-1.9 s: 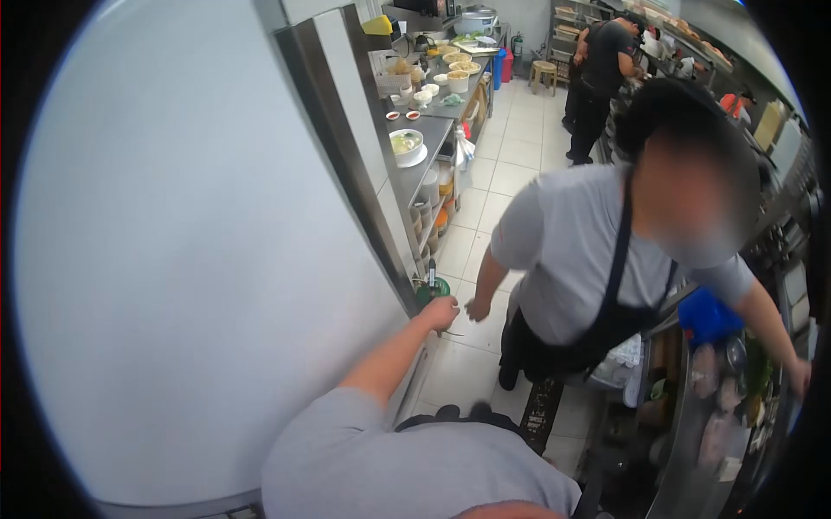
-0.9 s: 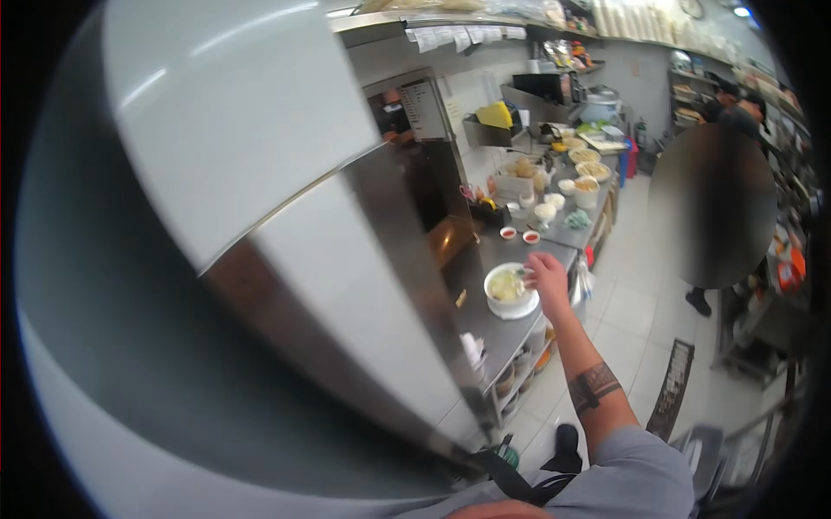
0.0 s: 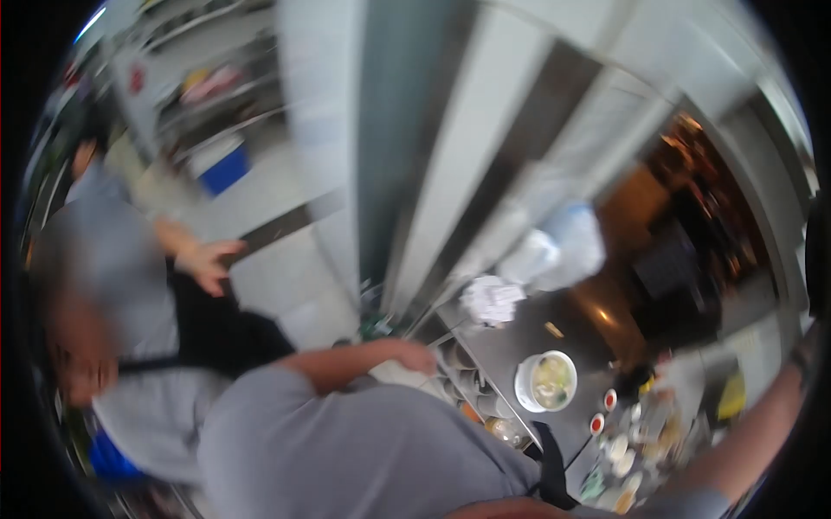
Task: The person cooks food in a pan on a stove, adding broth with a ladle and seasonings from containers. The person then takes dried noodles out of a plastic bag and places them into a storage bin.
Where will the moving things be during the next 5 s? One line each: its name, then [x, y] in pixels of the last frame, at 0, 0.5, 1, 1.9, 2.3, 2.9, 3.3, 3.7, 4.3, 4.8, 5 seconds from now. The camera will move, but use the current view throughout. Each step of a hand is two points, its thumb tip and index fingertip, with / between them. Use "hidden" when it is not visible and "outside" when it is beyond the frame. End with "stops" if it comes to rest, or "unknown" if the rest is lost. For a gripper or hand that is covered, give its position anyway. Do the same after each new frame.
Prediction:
clear plastic noodle bag: hidden [720, 206] [270, 260] [193, 158] [162, 129] [129, 122] [107, 125] [90, 150] [64, 161] [48, 195] [41, 217]
bundle of dried white noodles: hidden [717, 205] [268, 263] [195, 162] [165, 131] [127, 122] [107, 126] [89, 150] [64, 161] [48, 196] [41, 219]
left hand: [431, 375]/[429, 367] [491, 388]/[518, 359] [229, 234]/[266, 184] [179, 156]/[185, 158] [155, 130]/[150, 132] [131, 117]/[130, 123] [112, 122]/[108, 126] [93, 146]/[94, 148] [69, 156]/[67, 158] [51, 187]/[51, 189] [42, 214]/[42, 215]
right hand: [809, 250]/[801, 250] [622, 325]/[611, 319] [310, 293]/[310, 299] [205, 156]/[203, 146] [165, 118]/[164, 122] [138, 116]/[140, 112] [116, 119]/[117, 117] [96, 143]/[97, 142] [69, 153]/[70, 153] [52, 185]/[52, 184] [44, 213]/[43, 212]

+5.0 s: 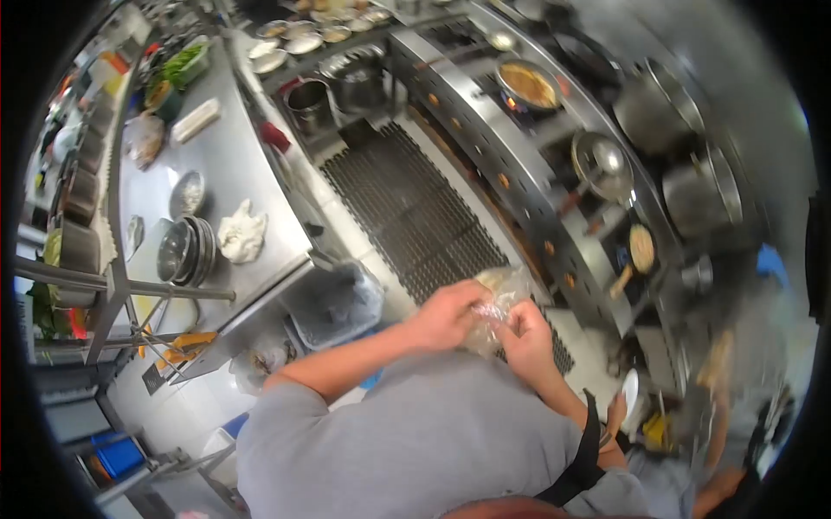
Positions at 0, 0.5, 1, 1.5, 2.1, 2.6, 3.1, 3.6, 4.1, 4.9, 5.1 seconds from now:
clear plastic noodle bag: [497, 304] [444, 132] [379, 104] [357, 127] [321, 123] [311, 111] [329, 115] [302, 147] [291, 144] stops
bundle of dried white noodles: [493, 296] [438, 119] [384, 103] [357, 126] [320, 124] [312, 110] [332, 113] [300, 146] [289, 144] stops
translucent plastic storage bin: hidden [287, 162] [287, 162] [278, 156] [289, 143] stops
left hand: [487, 317]/[479, 314] [431, 167]/[433, 163] [348, 122]/[336, 123] [305, 168]/[290, 176] [328, 154]/[325, 154] [339, 139]/[325, 143] [324, 126]/[323, 126] [298, 154]/[303, 150] [289, 148]/[299, 147] [297, 150]/[308, 148] [301, 149]/[311, 150]
right hand: [496, 330]/[511, 332] [497, 162]/[530, 150] [398, 88]/[412, 88] [374, 115]/[383, 111] [336, 111]/[343, 106] [324, 100]/[332, 95] [340, 87]/[347, 89] [307, 128]/[314, 121] [299, 139]/[306, 136] [301, 144]/[305, 146] [302, 144]/[304, 147]

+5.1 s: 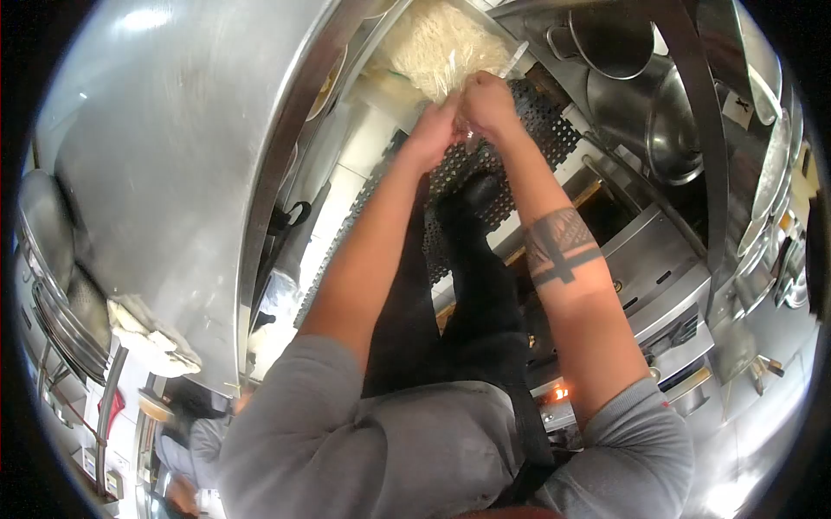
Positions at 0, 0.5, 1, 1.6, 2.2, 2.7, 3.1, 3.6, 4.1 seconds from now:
clear plastic noodle bag: [448, 58] [462, 87] [451, 124] [443, 126] [453, 146] [433, 167] [444, 158] [442, 166] [456, 122]
bundle of dried white noodles: [448, 48] [458, 73] [443, 102] [433, 112] [449, 139] [428, 161] [441, 153] [435, 157] [455, 109]
left hand: [452, 90]/[462, 104] [443, 96]/[447, 89] [413, 146]/[425, 138] [418, 161]/[423, 149] [412, 184]/[427, 170] [376, 194]/[393, 187] [400, 188]/[416, 178] [400, 189]/[410, 177] [444, 165]/[442, 148]
right hand: [469, 84]/[463, 87] [492, 109]/[481, 127] [515, 85]/[517, 82] [477, 51]/[481, 71] [505, 35]/[502, 43] [488, 48]/[485, 57] [501, 75]/[500, 95] [478, 140]/[480, 156] [471, 180]/[479, 162]

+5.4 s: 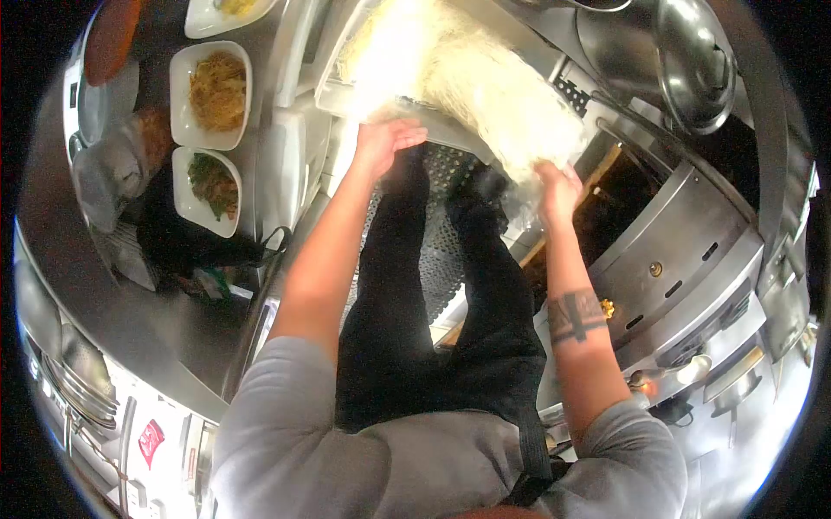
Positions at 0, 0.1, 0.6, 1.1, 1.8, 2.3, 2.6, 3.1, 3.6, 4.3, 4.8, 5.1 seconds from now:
clear plastic noodle bag: [506, 110] [530, 129] [503, 168] [537, 207] [372, 314] [235, 349] hidden hidden hidden hidden hidden hidden
bundle of dried white noodles: [500, 97] [521, 112] [474, 111] [467, 87] [467, 87] [467, 87] [467, 87] [467, 87] [483, 88] [476, 85] [469, 83] [471, 90]
translucent plastic storage bin: [435, 67] [447, 76] [455, 79] [456, 83] [445, 82] stops
left hand: [404, 121]/[403, 110] [415, 121]/[411, 111] [449, 118]/[443, 121] [441, 89]/[444, 98] [395, 353]/[375, 329] [242, 344]/[231, 342] [268, 333]/[268, 327] [392, 303]/[386, 298] [467, 105]/[466, 82] [439, 88]/[439, 83] [437, 68]/[439, 74] [449, 96]/[448, 94]
right hand: [542, 163]/[544, 155] [559, 180]/[560, 170] [522, 171]/[521, 175] [572, 197]/[565, 196] [413, 363]/[399, 346] [383, 390]/[381, 383] [376, 392]/[379, 385] [468, 245]/[462, 243] [507, 137]/[499, 138] [483, 88]/[489, 90] [462, 97]/[469, 82] [476, 86]/[478, 88]

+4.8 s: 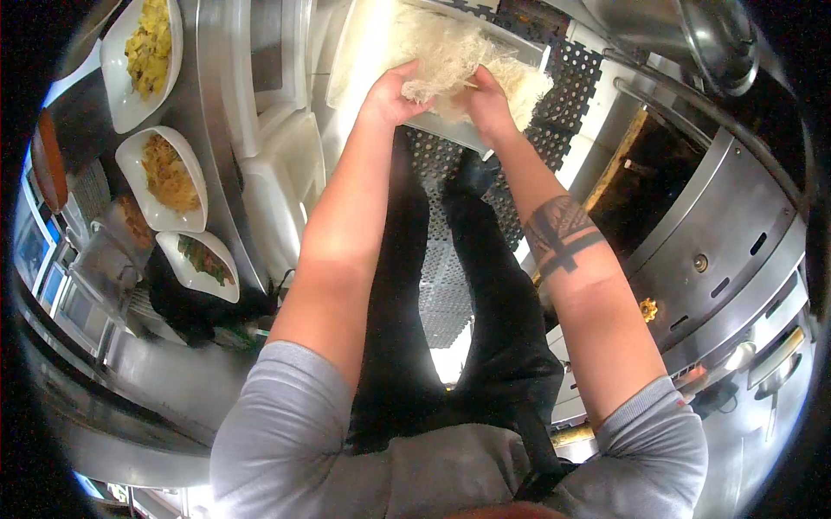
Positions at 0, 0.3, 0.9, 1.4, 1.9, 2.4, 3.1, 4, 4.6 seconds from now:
bundle of dried white noodles: [461, 67] [465, 76] [497, 102] [559, 130] [589, 142] [595, 150] [615, 149] [578, 171] [545, 179]
translucent plastic storage bin: [436, 73] [436, 73] [436, 73] [423, 75] [422, 74] [426, 76] [424, 77] [392, 65] [383, 50]
left hand: [416, 61]/[422, 67] [439, 91]/[438, 87] [375, 68]/[420, 70] [452, 118]/[450, 116] [448, 130]/[452, 132] [470, 76]/[470, 75] [434, 112]/[427, 114] [423, 169]/[431, 155] [416, 136]/[418, 137]
right hand: [453, 90]/[458, 70] [465, 74]/[471, 73] [544, 149]/[535, 145] [592, 190]/[580, 181] [625, 212]/[609, 200] [619, 220]/[603, 207] [640, 225]/[623, 199] [642, 261]/[620, 229] [625, 272]/[598, 228]

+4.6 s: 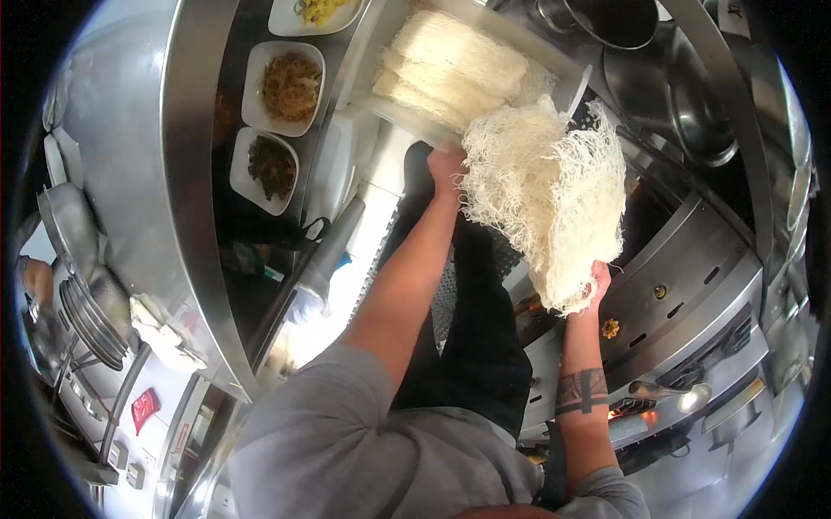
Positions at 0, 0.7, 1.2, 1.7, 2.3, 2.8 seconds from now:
bundle of dried white noodles: [548, 197] [530, 196] [518, 195] [507, 198] [498, 203] [499, 202]
translucent plastic storage bin: [461, 78] [443, 80] [443, 62] [450, 52] [407, 45] [422, 51]
left hand: [465, 144]/[466, 146] [440, 134]/[443, 126] [415, 104]/[420, 105] [432, 114]/[436, 111] [375, 86]/[379, 86] [409, 95]/[416, 101]

